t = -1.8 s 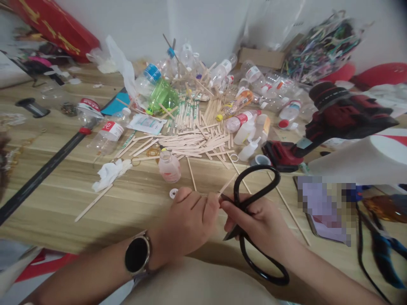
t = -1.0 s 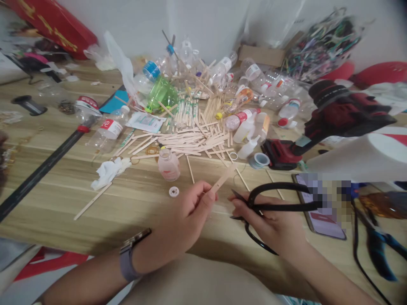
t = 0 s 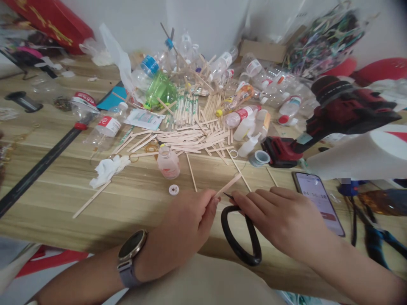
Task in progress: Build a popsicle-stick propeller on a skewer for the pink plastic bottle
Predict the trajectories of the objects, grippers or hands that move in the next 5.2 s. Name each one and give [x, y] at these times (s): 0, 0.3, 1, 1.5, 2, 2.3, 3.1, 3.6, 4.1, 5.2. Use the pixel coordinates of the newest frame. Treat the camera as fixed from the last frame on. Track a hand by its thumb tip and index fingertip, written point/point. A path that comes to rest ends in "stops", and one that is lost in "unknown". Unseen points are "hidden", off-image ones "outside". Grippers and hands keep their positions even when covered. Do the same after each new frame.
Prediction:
black scissors: [243, 224] [239, 225] [246, 213] [240, 218] [239, 217] [258, 217] [247, 227] [245, 218] [240, 224] [230, 225]
popsicle stick with a hole: [220, 192] [220, 193] [220, 188] [210, 181] [221, 188] [218, 186] [218, 187] [219, 189] [210, 183] [218, 190]
left hand: [217, 198]/[217, 205] [217, 199]/[217, 208] [213, 198]/[215, 204] [210, 184]/[213, 197] [219, 194]/[217, 212] [216, 192]/[219, 201] [210, 190]/[212, 208] [212, 193]/[211, 214] [209, 193]/[201, 205] [216, 190]/[208, 210]
right hand: [250, 201]/[236, 197] [249, 201]/[237, 199] [222, 196]/[228, 220] [236, 202]/[228, 195] [240, 197]/[230, 186] [236, 200]/[229, 199] [220, 194]/[221, 220] [222, 198]/[221, 209] [236, 205]/[227, 197] [236, 195]/[225, 188]

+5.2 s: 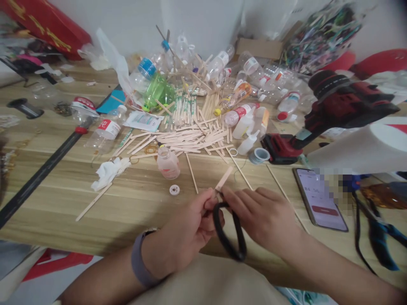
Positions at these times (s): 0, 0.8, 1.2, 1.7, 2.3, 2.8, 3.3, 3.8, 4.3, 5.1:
black scissors: [230, 222] [250, 211] [255, 217] [243, 226] [254, 237] [246, 208] [252, 201] [251, 217] [256, 217] [253, 210]
popsicle stick with a hole: [218, 188] [218, 188] [223, 188] [223, 185] [224, 177] [216, 184] [220, 184] [221, 190] [229, 195] [220, 187]
left hand: [215, 188]/[208, 208] [213, 189]/[209, 214] [220, 188]/[214, 218] [224, 189]/[228, 218] [216, 182]/[212, 199] [210, 184]/[202, 203] [214, 186]/[203, 207] [217, 190]/[210, 213] [221, 197]/[216, 221] [215, 198]/[215, 214]
right hand: [236, 193]/[225, 186] [227, 196]/[237, 217] [226, 197]/[236, 225] [221, 197]/[227, 231] [230, 187]/[238, 217] [226, 191]/[240, 211] [228, 191]/[232, 202] [232, 200]/[235, 212] [231, 205]/[240, 228] [232, 196]/[250, 219]

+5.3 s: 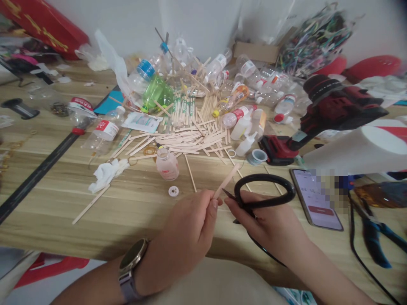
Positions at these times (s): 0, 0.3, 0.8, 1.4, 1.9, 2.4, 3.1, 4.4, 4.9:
black scissors: [249, 210] [250, 217] [246, 218] [237, 229] [251, 207] [236, 189] [230, 185] [234, 179] [257, 187]
popsicle stick with a hole: [220, 189] [220, 191] [226, 185] [227, 179] [206, 173] [223, 210] [218, 199] [219, 195] [209, 184]
left hand: [215, 200]/[216, 214] [218, 200]/[221, 210] [221, 208]/[241, 186] [213, 197]/[230, 170] [204, 178]/[207, 185] [211, 203]/[210, 218] [215, 193]/[213, 205] [217, 193]/[217, 207] [205, 187]/[212, 188]
right hand: [227, 196]/[245, 217] [225, 197]/[234, 222] [225, 193]/[232, 225] [225, 187]/[227, 222] [233, 194]/[234, 216] [231, 201]/[237, 199] [223, 197]/[240, 196] [225, 194]/[237, 196] [234, 196]/[251, 206]

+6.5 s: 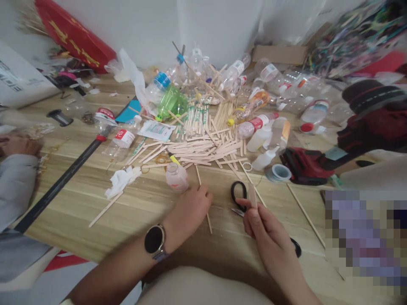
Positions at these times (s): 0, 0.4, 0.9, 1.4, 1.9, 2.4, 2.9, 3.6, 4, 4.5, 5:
popsicle stick with a hole: [252, 200] [276, 218] [286, 204] [218, 185] [218, 194] [221, 196] [228, 199] [230, 205] [212, 189] [222, 204] [222, 202]
wooden skewer: [204, 198] [220, 201] [297, 221] [281, 217] [273, 239] [276, 242] [259, 244] [264, 243] [276, 246] [278, 251] [282, 256]
left hand: [204, 199]/[206, 205] [219, 200]/[219, 201] [260, 216]/[260, 219] [225, 180]/[232, 189] [218, 200]/[228, 208] [214, 209]/[222, 216] [213, 215]/[226, 199] [218, 221]/[234, 206] [209, 198]/[213, 211] [217, 214]/[218, 232] [215, 216]/[218, 224]
right hand: [247, 207]/[235, 201] [281, 213]/[278, 193] [280, 217]/[261, 217] [267, 217]/[256, 228] [253, 230]/[240, 208] [264, 234]/[244, 210] [245, 227]/[235, 238] [247, 233]/[244, 244] [253, 231]/[241, 230] [257, 237]/[242, 214] [267, 246]/[242, 216]

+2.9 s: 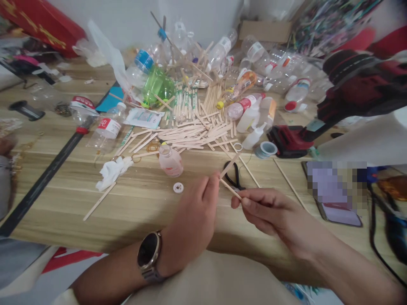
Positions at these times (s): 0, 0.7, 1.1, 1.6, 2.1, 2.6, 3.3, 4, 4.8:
popsicle stick with a hole: [222, 175] [224, 180] [206, 164] [217, 178] [216, 178] [224, 184] [220, 185] [217, 186] [216, 178]
wooden skewer: [251, 208] [255, 206] [265, 209] [267, 211] [270, 214] [263, 215] [276, 209] [272, 209] [244, 217]
left hand: [208, 191]/[220, 175] [213, 194]/[227, 180] [203, 173]/[209, 185] [212, 187]/[214, 204] [211, 190]/[214, 198] [208, 204]/[217, 187] [207, 205]/[215, 193] [206, 201]/[211, 196] [202, 186]/[208, 176]
right hand: [239, 196]/[230, 208] [241, 200]/[238, 211] [245, 198]/[235, 201] [249, 202]/[235, 185] [258, 208]/[235, 186] [238, 200]/[229, 211] [243, 200]/[232, 201] [240, 202]/[230, 203] [221, 195]/[222, 208]

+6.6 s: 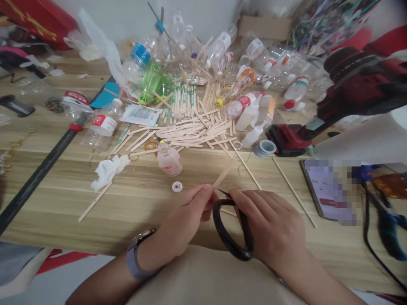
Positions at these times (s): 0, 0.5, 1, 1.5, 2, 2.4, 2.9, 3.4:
black scissors: [237, 220] [247, 210] [248, 196] [256, 201] [253, 197] [247, 192] [252, 202] [253, 199]
popsicle stick with a hole: [216, 186] [222, 186] [224, 194] [228, 198] [217, 179] [216, 180] [219, 184] [225, 193]
left hand: [212, 185]/[217, 203] [220, 189]/[215, 209] [219, 192]/[212, 219] [225, 194]/[217, 222] [210, 179]/[222, 196] [207, 179]/[210, 203] [214, 182]/[210, 210] [221, 189]/[215, 214]
right hand: [240, 203]/[229, 195] [235, 195]/[230, 200] [227, 196]/[238, 213] [232, 200]/[240, 217] [230, 193]/[235, 210] [223, 188]/[232, 196] [227, 194]/[228, 198] [231, 195]/[234, 201]

